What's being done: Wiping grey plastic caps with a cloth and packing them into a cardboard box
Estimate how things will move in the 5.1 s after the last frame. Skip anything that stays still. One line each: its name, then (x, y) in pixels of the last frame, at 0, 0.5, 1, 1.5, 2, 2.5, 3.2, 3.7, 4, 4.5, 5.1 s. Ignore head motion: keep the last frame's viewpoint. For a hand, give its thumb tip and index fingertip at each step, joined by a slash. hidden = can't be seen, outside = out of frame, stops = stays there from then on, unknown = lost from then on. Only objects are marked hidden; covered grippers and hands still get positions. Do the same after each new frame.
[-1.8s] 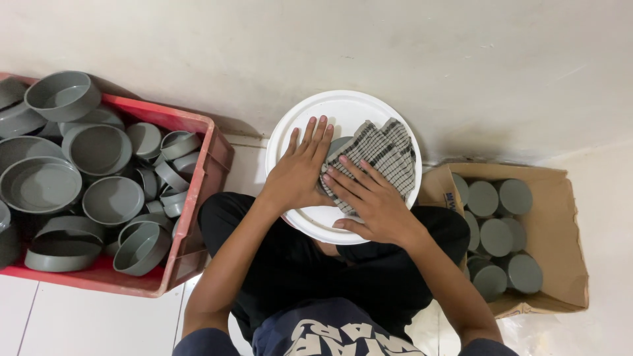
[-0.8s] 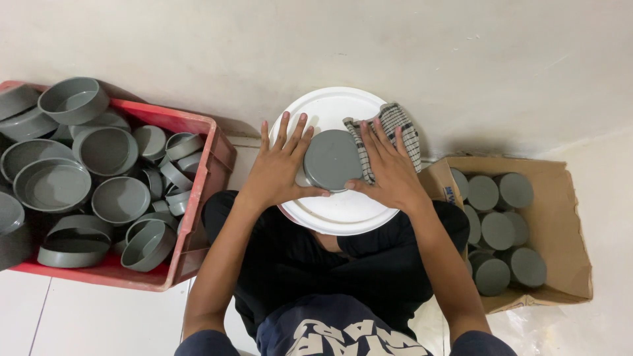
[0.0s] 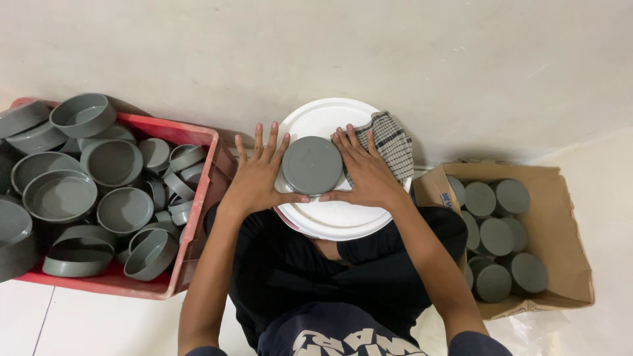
grey plastic cap: (312, 165) (404, 180) (557, 221) (537, 238) (501, 265) (473, 277) (461, 278) stops
left hand: (310, 205)/(287, 135) (383, 228)/(377, 127) (514, 249)/(542, 169) (504, 254)/(528, 203) (480, 275)/(506, 240) (455, 258)/(477, 255) (471, 266)/(494, 248) (449, 235)/(475, 182) (298, 217)/(279, 158) (125, 229)/(88, 175) (102, 197)/(100, 177)
right hand: (318, 201)/(332, 136) (396, 226)/(446, 143) (530, 258)/(610, 209) (526, 265)/(573, 235) (487, 286)/(523, 268) (468, 301)/(497, 274) (485, 300)/(511, 271) (443, 223)/(475, 188) (279, 218)/(283, 163) (162, 207)/(133, 166) (155, 210)/(127, 170)

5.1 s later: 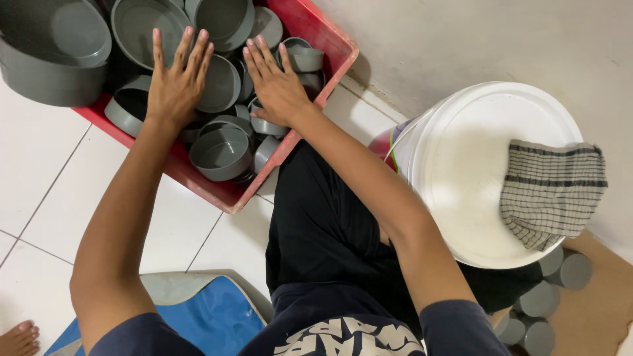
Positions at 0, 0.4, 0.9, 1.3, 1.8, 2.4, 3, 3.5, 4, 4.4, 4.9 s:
checkered cloth: (550, 192) (550, 192) (550, 192) (550, 192) (564, 180) (543, 205) (545, 198) (545, 208) (543, 199) (547, 205) (551, 206)
grey plastic cap: (213, 84) (222, 74) (222, 67) (374, 107) (484, 178) (474, 199) (475, 193) (483, 179) (481, 186) (477, 185) (487, 188)
left hand: (205, 71)/(214, 42) (229, 105)/(214, 29) (247, 115)/(214, 25) (392, 187)/(413, 63) (473, 242)/(537, 156) (477, 238)/(544, 159) (481, 243)/(543, 155) (476, 232)/(543, 153) (488, 237)/(544, 154) (479, 234)/(531, 149) (496, 242)/(537, 157)
right hand: (252, 115)/(246, 50) (243, 116)/(245, 41) (236, 118)/(259, 24) (368, 180)/(485, 89) (550, 235)/(561, 203) (466, 272)/(480, 213) (470, 251)/(486, 198) (489, 273)/(509, 227) (508, 256)/(525, 222) (468, 275)/(485, 213) (510, 252)/(514, 229)

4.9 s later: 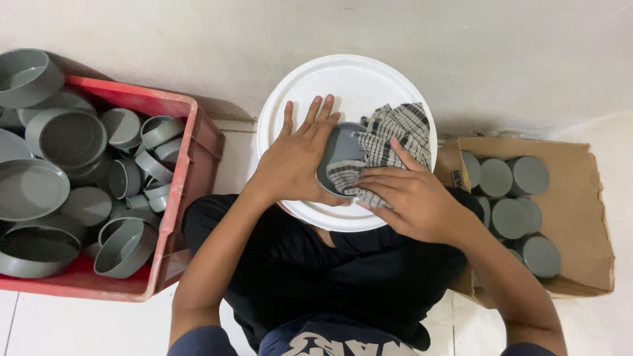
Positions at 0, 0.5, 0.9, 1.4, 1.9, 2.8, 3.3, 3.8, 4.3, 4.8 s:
checkered cloth: (388, 148) (427, 114) (397, 119) (408, 110) (408, 110) (408, 110) (408, 110) (400, 130) (385, 144) (382, 146)
grey plastic cap: (346, 159) (348, 158) (346, 162) (345, 159) (354, 145) (349, 163) (338, 163) (341, 164) stops
left hand: (348, 207)/(339, 118) (348, 207)/(339, 114) (346, 221)/(336, 99) (326, 207)/(334, 112) (328, 206)/(352, 118) (337, 156)/(309, 160) (323, 203)/(312, 133) (345, 218)/(337, 120) (349, 211)/(344, 116) (350, 207)/(339, 115)
right hand: (359, 210)/(357, 187) (450, 90)/(439, 79) (372, 157)/(376, 101) (362, 203)/(356, 115) (365, 186)/(372, 104) (380, 163)/(373, 158) (359, 198)/(365, 136) (397, 130)/(397, 120) (358, 165)/(354, 150) (365, 166)/(364, 133)

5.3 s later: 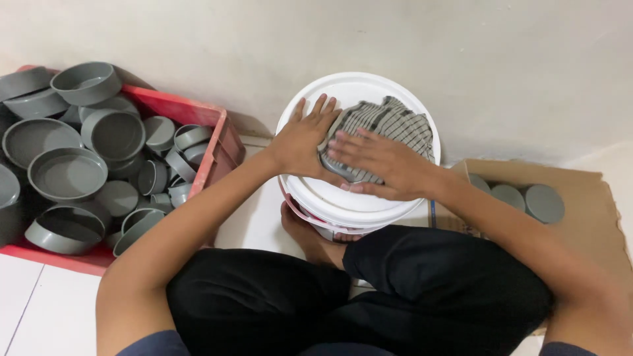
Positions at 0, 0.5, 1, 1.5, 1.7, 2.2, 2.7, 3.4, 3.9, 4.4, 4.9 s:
right hand: (350, 189)/(329, 155) (351, 196)/(330, 162) (341, 200)/(322, 159) (341, 208)/(320, 166) (352, 187)/(337, 141) (346, 203)/(327, 160) (344, 219)/(325, 164) (354, 198)/(340, 147) (352, 208)/(333, 156) (352, 201)/(337, 152) (344, 210)/(326, 160)

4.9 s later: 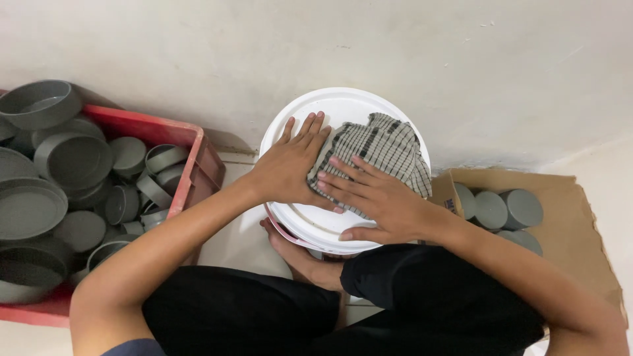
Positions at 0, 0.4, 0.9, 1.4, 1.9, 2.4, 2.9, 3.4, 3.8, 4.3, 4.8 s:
checkered cloth: (374, 158) (385, 147) (390, 138) (386, 142) (381, 146) (377, 155) (374, 156) (383, 148) (383, 140) (378, 145) (371, 156)
right hand: (339, 239)/(318, 187) (344, 218)/(334, 160) (354, 199)/(346, 146) (356, 197)/(345, 148) (348, 213)/(333, 162) (341, 228)/(322, 181) (334, 244)/(313, 188) (338, 230)/(326, 164) (350, 195)/(337, 147) (352, 223)/(332, 169) (349, 244)/(323, 189)

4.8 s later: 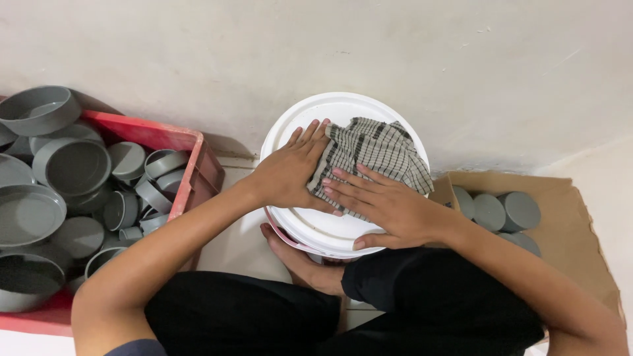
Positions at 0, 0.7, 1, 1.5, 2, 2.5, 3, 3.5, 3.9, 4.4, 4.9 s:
checkered cloth: (372, 160) (376, 151) (380, 152) (380, 141) (381, 137) (377, 150) (375, 155) (384, 145) (385, 138) (373, 153) (375, 156)
right hand: (351, 248)/(325, 194) (348, 231)/(328, 171) (340, 237)/(328, 169) (341, 207)/(335, 152) (355, 211)/(343, 151) (358, 237)/(335, 171) (353, 260)/(327, 186) (353, 236)/(340, 163) (361, 214)/(351, 153) (354, 248)/(330, 182) (345, 271)/(321, 188)

